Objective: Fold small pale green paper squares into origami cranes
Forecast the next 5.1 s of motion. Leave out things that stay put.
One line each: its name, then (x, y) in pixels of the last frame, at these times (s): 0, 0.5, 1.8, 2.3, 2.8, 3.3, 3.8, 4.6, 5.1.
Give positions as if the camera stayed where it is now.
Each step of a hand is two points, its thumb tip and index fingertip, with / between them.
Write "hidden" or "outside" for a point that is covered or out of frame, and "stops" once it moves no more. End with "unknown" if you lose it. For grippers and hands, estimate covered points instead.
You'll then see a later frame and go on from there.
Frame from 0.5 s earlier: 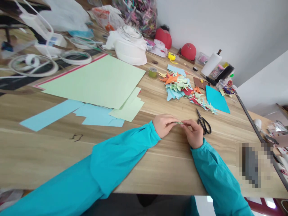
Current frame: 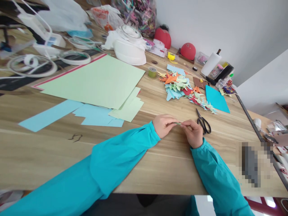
pale green folded origami paper: (179, 124) (180, 123) (180, 120) (181, 121) (181, 122) (177, 122) (176, 120) (176, 122) (183, 117)
left hand: (178, 123)/(181, 123) (177, 123)/(181, 122) (176, 121)/(178, 120) (176, 122)/(178, 120) (176, 122)/(178, 120) (175, 125)/(179, 119) (172, 121)/(174, 120) unknown
right hand: (181, 125)/(181, 126) (181, 125)/(183, 119) (186, 122)/(186, 118) (185, 125)/(186, 118) (184, 124)/(185, 118) (184, 125)/(183, 122) (179, 129)/(180, 134) (180, 127)/(178, 126) (188, 123)/(184, 120)

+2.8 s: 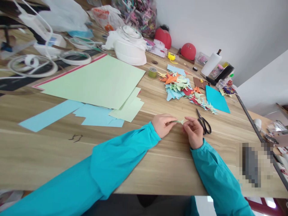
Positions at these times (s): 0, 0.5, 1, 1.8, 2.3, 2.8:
right hand: (185, 124)/(186, 118) (184, 125)/(183, 122) (179, 129)/(181, 134) (181, 128)/(178, 126) (188, 123)/(184, 120) (186, 125)/(182, 122)

